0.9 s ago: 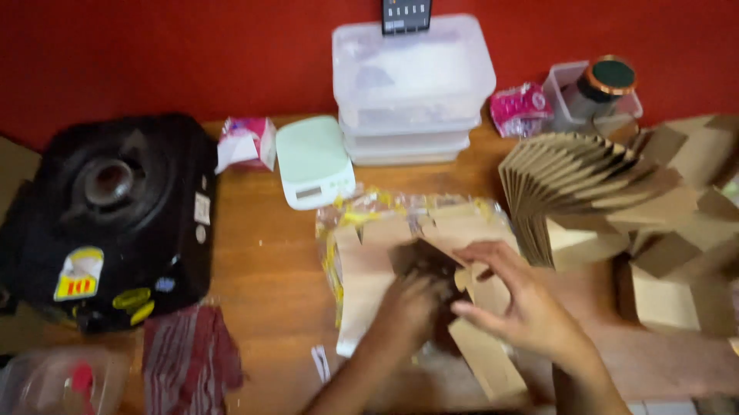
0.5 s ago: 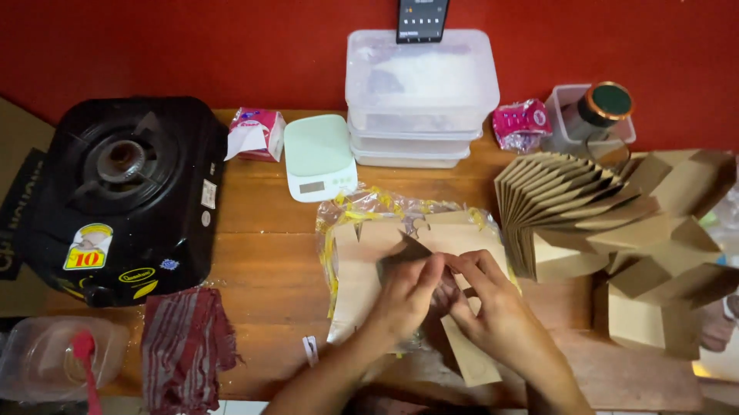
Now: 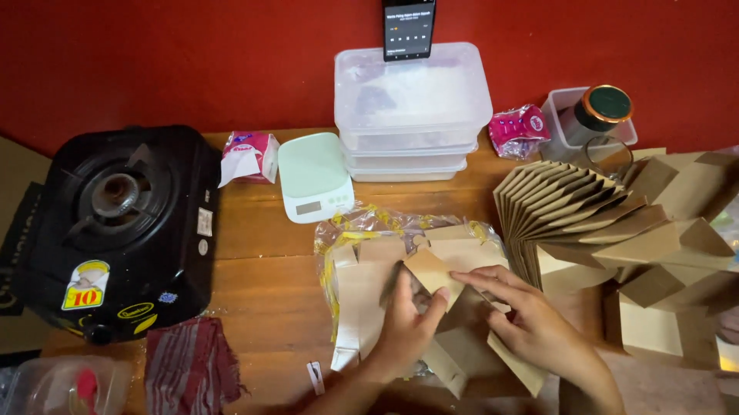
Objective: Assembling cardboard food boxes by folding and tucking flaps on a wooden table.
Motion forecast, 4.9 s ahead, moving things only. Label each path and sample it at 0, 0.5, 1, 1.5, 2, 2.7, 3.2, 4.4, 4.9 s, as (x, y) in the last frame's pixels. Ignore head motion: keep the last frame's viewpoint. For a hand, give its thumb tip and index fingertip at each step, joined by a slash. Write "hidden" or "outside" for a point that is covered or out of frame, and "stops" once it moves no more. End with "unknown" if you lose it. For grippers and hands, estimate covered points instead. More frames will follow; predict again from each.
brown cardboard food box: (453, 317) (444, 311) (439, 304) (444, 304) (417, 288) (412, 266) (405, 264) (398, 269) (392, 261)
left hand: (445, 290)/(436, 264) (450, 303)/(447, 314) (442, 303)/(438, 316) (466, 324)/(471, 297) (475, 309)/(460, 306) (441, 288)/(439, 299) (437, 279)/(428, 276) (438, 287)/(441, 274) (433, 286)/(444, 280)
right hand: (492, 314)/(451, 276) (469, 305)/(469, 299) (461, 297)/(473, 300) (476, 301)/(475, 294) (475, 304)/(484, 264) (492, 242)/(481, 258) (447, 274)/(451, 246) (455, 279)/(451, 263) (447, 287)/(452, 273)

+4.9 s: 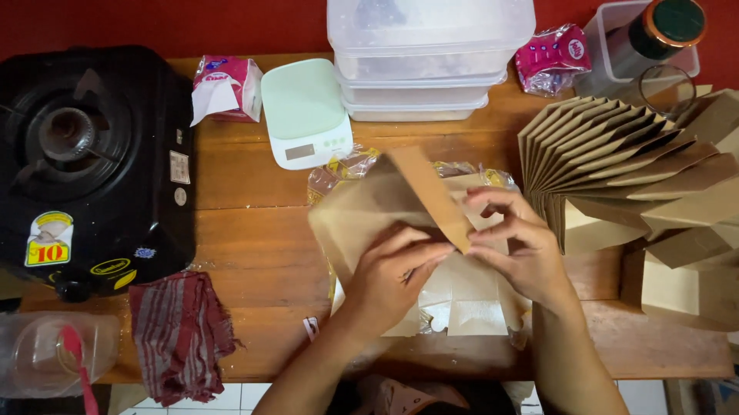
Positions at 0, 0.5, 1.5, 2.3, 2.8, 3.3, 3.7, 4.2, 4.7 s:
brown cardboard food box: (395, 221) (409, 250) (436, 278) (435, 273) (433, 276) (430, 276) (436, 282) (458, 294) (591, 307)
left hand: (444, 252)/(458, 247) (431, 301)/(439, 304) (386, 266)/(390, 222) (392, 258)/(392, 230) (401, 262)/(397, 216) (408, 247)/(410, 207) (404, 252)/(397, 227) (432, 296)/(433, 271) (555, 306)/(556, 283)
right hand: (459, 251)/(466, 236) (505, 268)/(502, 273) (469, 246)/(462, 227) (464, 261)/(455, 226) (451, 246)/(443, 222) (442, 235)/(436, 210) (450, 243)/(453, 212) (518, 296)/(514, 295) (633, 316)/(650, 297)

